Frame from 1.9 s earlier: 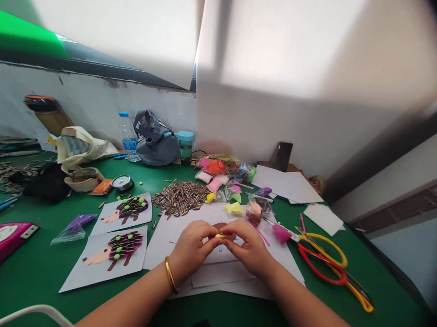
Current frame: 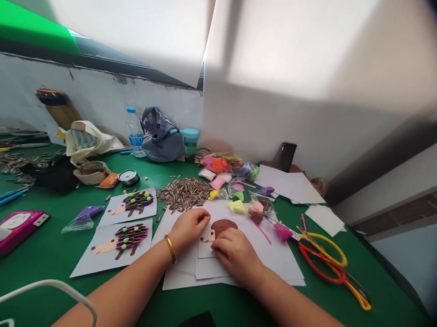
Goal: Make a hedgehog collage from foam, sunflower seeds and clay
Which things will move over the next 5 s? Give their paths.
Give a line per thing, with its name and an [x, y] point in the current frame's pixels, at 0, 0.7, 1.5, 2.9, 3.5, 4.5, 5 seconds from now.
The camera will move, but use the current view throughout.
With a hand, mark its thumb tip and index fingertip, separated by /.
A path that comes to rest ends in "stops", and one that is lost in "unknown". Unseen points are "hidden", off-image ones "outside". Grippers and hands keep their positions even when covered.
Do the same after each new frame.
yellow clay leg piece: [212, 251] [214, 251] [216, 250] [218, 251] [220, 250] [226, 243] [226, 242]
left hand: [208, 218]/[212, 220] [209, 219]/[212, 222] [204, 261]/[212, 256] [199, 255]/[208, 256] stops
right hand: [215, 248]/[212, 249] [226, 268]/[213, 254] [228, 264]/[216, 249] [228, 258]/[219, 247] [231, 247]/[222, 242] [228, 244]/[224, 241] [227, 245]/[224, 241]

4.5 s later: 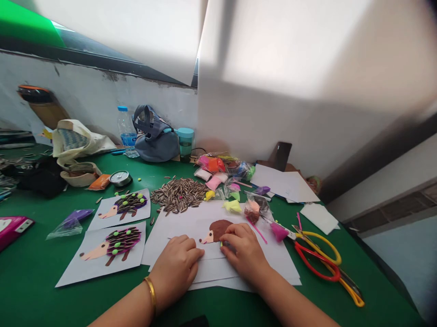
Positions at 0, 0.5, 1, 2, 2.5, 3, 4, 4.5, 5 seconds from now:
left hand: [195, 257]/[204, 259] [195, 257]/[204, 259] [193, 254]/[206, 250] [211, 271]/[213, 271] stops
right hand: [224, 246]/[220, 242] [223, 247]/[220, 242] [237, 245]/[229, 231] [231, 252]/[222, 246] [233, 252]/[220, 243] [233, 253]/[220, 246] [233, 251]/[221, 245] [231, 256]/[221, 249] [231, 257]/[221, 248]

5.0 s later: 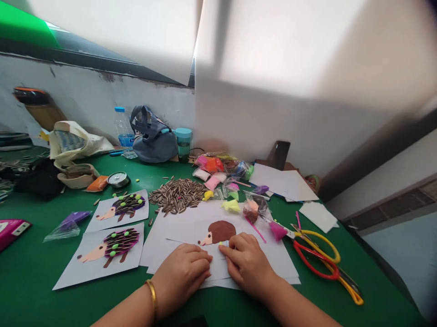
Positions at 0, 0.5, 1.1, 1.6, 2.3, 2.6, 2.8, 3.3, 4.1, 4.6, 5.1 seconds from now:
left hand: [209, 269]/[212, 272] [209, 270]/[212, 271] [209, 267]/[213, 269] [207, 263]/[210, 268] [210, 263]/[214, 268] stops
right hand: [230, 257]/[219, 249] [230, 256]/[220, 248] [231, 255]/[219, 237] [233, 251]/[223, 230] [234, 252]/[223, 239] [230, 256]/[219, 245] [229, 257]/[218, 244] [230, 256]/[219, 240] [228, 259]/[215, 248] [228, 257]/[216, 244] [230, 257]/[218, 242]

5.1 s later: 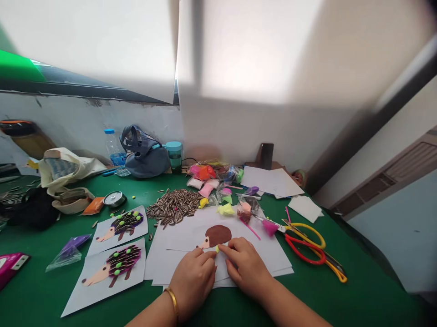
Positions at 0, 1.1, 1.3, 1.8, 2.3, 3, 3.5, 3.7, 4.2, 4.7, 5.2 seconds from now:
small yellow clay lump: hidden hidden hidden hidden [211, 245] [217, 255] [219, 258] stops
left hand: [212, 266]/[216, 270] [211, 261]/[215, 267] [212, 260]/[214, 266] [213, 259]/[215, 264] [212, 248]/[211, 243] [216, 249]/[218, 264] [218, 252]/[218, 263] [218, 254]/[218, 266] [219, 254]/[219, 259] [219, 256]/[220, 271] [220, 256]/[220, 262]
right hand: [230, 259]/[218, 247] [227, 261]/[217, 252] [227, 262]/[216, 251] [230, 258]/[219, 238] [233, 253]/[224, 235] [221, 256]/[214, 253] [220, 259]/[217, 254] [222, 258]/[215, 256] [221, 260]/[214, 252] [221, 260]/[218, 258] [221, 258]/[217, 258]

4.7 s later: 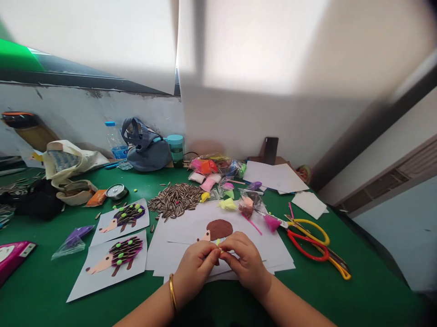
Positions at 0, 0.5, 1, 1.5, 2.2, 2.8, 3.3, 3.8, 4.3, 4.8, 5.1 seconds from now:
left hand: [219, 249]/[220, 264] [220, 250]/[220, 255] [221, 251]/[218, 255] [221, 257]/[227, 252] [228, 269]/[233, 268] [221, 247]/[221, 254] [223, 247]/[221, 254] [224, 246]/[223, 251] [223, 245]/[225, 248] [226, 248]/[226, 256] [225, 250]/[222, 254]
right hand: [221, 254]/[218, 252] [221, 251]/[217, 252] [224, 252]/[219, 252] [238, 230]/[234, 227] [236, 233]/[236, 242] [226, 247]/[224, 248] [223, 250]/[223, 253] [225, 247]/[220, 247] [223, 250]/[219, 244] [225, 249]/[222, 252] [227, 250]/[224, 252]

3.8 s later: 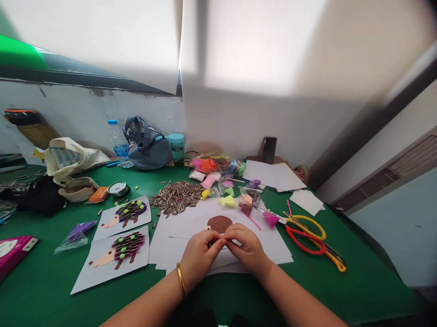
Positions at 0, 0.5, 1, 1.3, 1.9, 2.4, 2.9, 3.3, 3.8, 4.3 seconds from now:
left hand: [224, 240]/[224, 245] [224, 239]/[226, 242] [226, 242]/[226, 250] [226, 244]/[223, 248] [218, 235]/[219, 241] [225, 246]/[225, 236] [219, 237]/[218, 243] [217, 239]/[219, 242] [227, 261]/[230, 264] [226, 262]/[230, 264]
right hand: [225, 240]/[221, 241] [224, 243]/[220, 238] [226, 242]/[223, 244] [227, 243]/[225, 245] [232, 234]/[230, 234] [228, 237]/[227, 236] [230, 234]/[227, 235] [234, 231]/[229, 225] [232, 235]/[228, 234] [232, 234]/[228, 236]

